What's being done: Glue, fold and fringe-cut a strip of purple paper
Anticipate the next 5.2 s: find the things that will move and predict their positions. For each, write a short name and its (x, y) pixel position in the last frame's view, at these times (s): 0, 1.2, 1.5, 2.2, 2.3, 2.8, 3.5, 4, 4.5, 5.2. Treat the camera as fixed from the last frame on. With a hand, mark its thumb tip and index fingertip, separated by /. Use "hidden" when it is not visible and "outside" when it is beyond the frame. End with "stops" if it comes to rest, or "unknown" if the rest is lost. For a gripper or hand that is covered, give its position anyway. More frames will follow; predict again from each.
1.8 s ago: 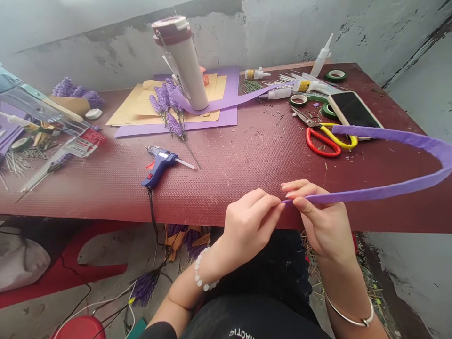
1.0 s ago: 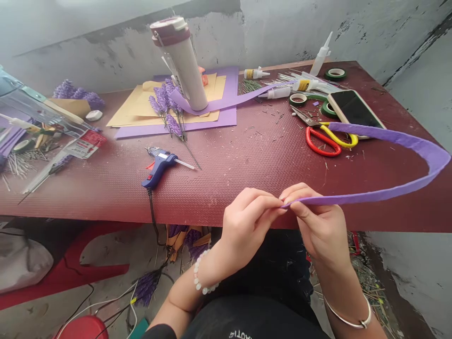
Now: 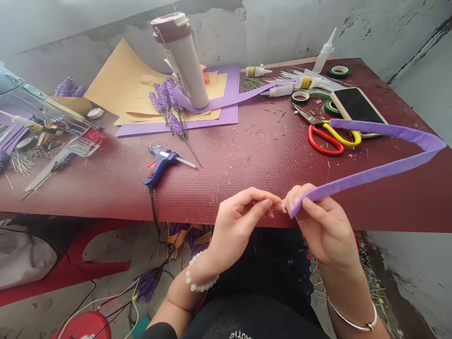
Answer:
folded purple paper strip: (424, 158) (406, 162) (406, 163) (406, 163) (407, 163) (406, 163) (390, 164) (374, 167) (372, 164) (369, 163)
left hand: (274, 198)/(282, 208) (282, 200)/(277, 207) (285, 204)/(279, 210) (294, 210)/(281, 212) (296, 212)/(283, 212) (288, 207)/(289, 208) (284, 206)/(285, 210) (286, 207)/(289, 210) (287, 214)/(297, 220) (288, 217)/(297, 221)
right hand: (301, 196)/(294, 213) (296, 191)/(291, 207) (294, 191)/(291, 207) (295, 191)/(291, 205) (295, 191)/(291, 205) (297, 192)/(292, 207) (286, 194)/(299, 222) (291, 207)/(291, 220) (296, 204)/(297, 227) (297, 208)/(298, 229)

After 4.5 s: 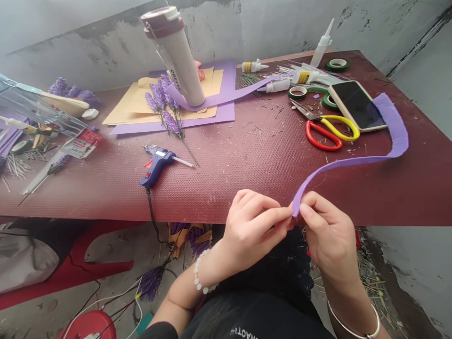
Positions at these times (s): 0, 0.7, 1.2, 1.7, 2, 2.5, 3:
folded purple paper strip: (371, 159) (367, 158) (326, 150) (326, 150) (320, 154) (318, 265) (282, 227)
left hand: (285, 211)/(295, 217) (286, 214)/(295, 219) (295, 206)/(273, 230) (288, 208)/(269, 230) (265, 201)/(253, 219) (259, 174)/(229, 200) (274, 127)/(263, 136)
right hand: (293, 201)/(295, 224) (295, 205)/(296, 226) (278, 215)/(290, 237) (277, 217)/(290, 240) (274, 212)/(272, 219) (277, 279)/(243, 210) (262, 120)/(263, 157)

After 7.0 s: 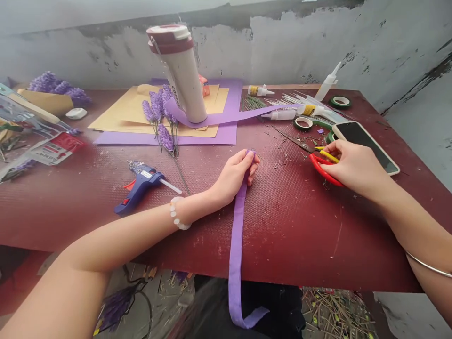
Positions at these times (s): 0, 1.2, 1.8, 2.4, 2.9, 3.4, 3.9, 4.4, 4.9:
folded purple paper strip: (235, 259) (226, 265) (227, 269) (226, 270) (225, 271) (224, 270) (223, 269) (223, 264) (223, 264)
scissors with red and yellow handles: (318, 155) (322, 146) (302, 174) (306, 178) (306, 180) (307, 180) (308, 180) (317, 184) (318, 185)
left hand: (254, 153)/(256, 163) (260, 157)/(264, 168) (264, 160)/(261, 173) (270, 165)/(267, 178) (284, 166)/(268, 178) (284, 166)/(268, 179) (277, 167)/(269, 176) (281, 162)/(279, 180) (282, 163)/(281, 182)
right hand: (310, 165)/(321, 160) (302, 164)/(308, 168) (298, 182)/(309, 179) (304, 181)/(306, 185) (305, 179)/(308, 186) (306, 180)/(308, 187) (308, 180)/(310, 187) (310, 194)/(328, 199) (311, 198)/(330, 199)

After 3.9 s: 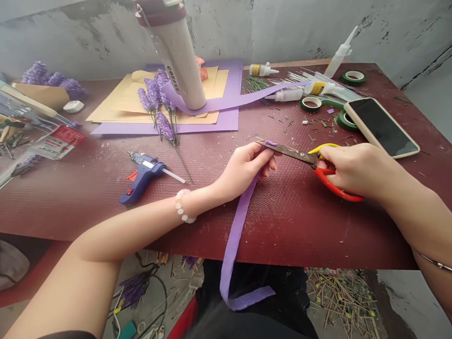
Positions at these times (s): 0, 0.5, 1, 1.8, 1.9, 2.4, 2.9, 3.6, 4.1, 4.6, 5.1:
scissors with red and yellow handles: (316, 163) (327, 166) (329, 167) (330, 167) (331, 168) (325, 166) (324, 166) (324, 165) (323, 165) (322, 165) (322, 161)
left hand: (284, 149)/(275, 160) (290, 141)/(286, 163) (290, 142)/(288, 165) (290, 142)/(288, 165) (292, 143)/(289, 165) (299, 143)/(286, 169) (299, 144)/(287, 169) (298, 143)/(287, 167) (298, 142)/(288, 166) (297, 143)/(289, 166) (275, 135)/(274, 154)
right hand: (317, 163)/(319, 171) (319, 178)/(340, 182) (320, 181)/(341, 182) (310, 184)/(339, 179) (312, 185)/(337, 183) (307, 185)/(336, 181) (301, 184)/(333, 183) (301, 178)/(321, 187) unknown

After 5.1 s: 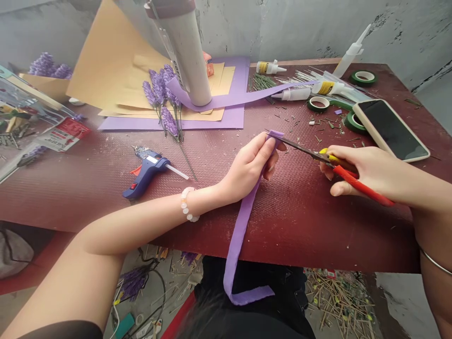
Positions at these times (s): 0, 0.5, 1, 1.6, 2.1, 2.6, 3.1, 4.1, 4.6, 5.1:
folded purple paper strip: (234, 247) (236, 247) (235, 248) (234, 249) (222, 243) (222, 243) (241, 249) (238, 250) stops
scissors with red and yellow handles: (329, 163) (325, 161) (325, 161) (325, 163) (338, 149) (342, 147) (332, 161) (321, 162) (321, 164) (322, 165)
left hand: (284, 134)/(281, 154) (290, 138)/(279, 158) (298, 142)/(278, 162) (291, 142)/(277, 158) (334, 191)/(306, 201) (334, 194)/(307, 206) (282, 144)/(278, 159) (288, 148)/(282, 165) (289, 148)/(284, 162) (302, 150)/(285, 167)
right hand: (309, 188)/(326, 174) (304, 183)/(319, 169) (302, 182)/(321, 169) (308, 175)/(329, 175) (301, 184)/(314, 176) (302, 183)/(325, 176) (302, 173)/(327, 167) (295, 174)/(321, 160) (296, 174)/(320, 169) (310, 173)/(320, 169)

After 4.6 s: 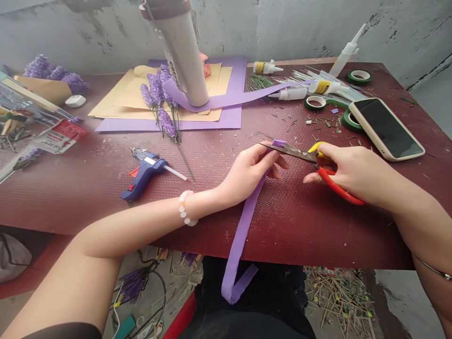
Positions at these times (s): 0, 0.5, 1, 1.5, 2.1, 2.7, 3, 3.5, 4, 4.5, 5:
scissors with red and yellow handles: (317, 163) (319, 164) (324, 167) (332, 170) (335, 170) (326, 166) (326, 165) (322, 165) (321, 164) (325, 168) (333, 170)
left hand: (286, 148)/(281, 161) (298, 150)/(282, 167) (292, 152)/(282, 169) (298, 153)/(292, 172) (301, 152)/(288, 177) (289, 152)/(282, 169) (286, 144)/(274, 160) (291, 153)/(280, 162) (289, 154)/(285, 164) (290, 153)/(283, 166) (298, 152)/(292, 169)
right hand: (293, 173)/(317, 168) (306, 172)/(317, 168) (315, 171)/(323, 174) (324, 182)/(344, 184) (328, 184)/(350, 182) (304, 181)/(329, 179) (300, 184)/(316, 170) (297, 183)/(305, 162) (298, 176)/(321, 168) (308, 176)/(322, 174) (316, 180)/(334, 185)

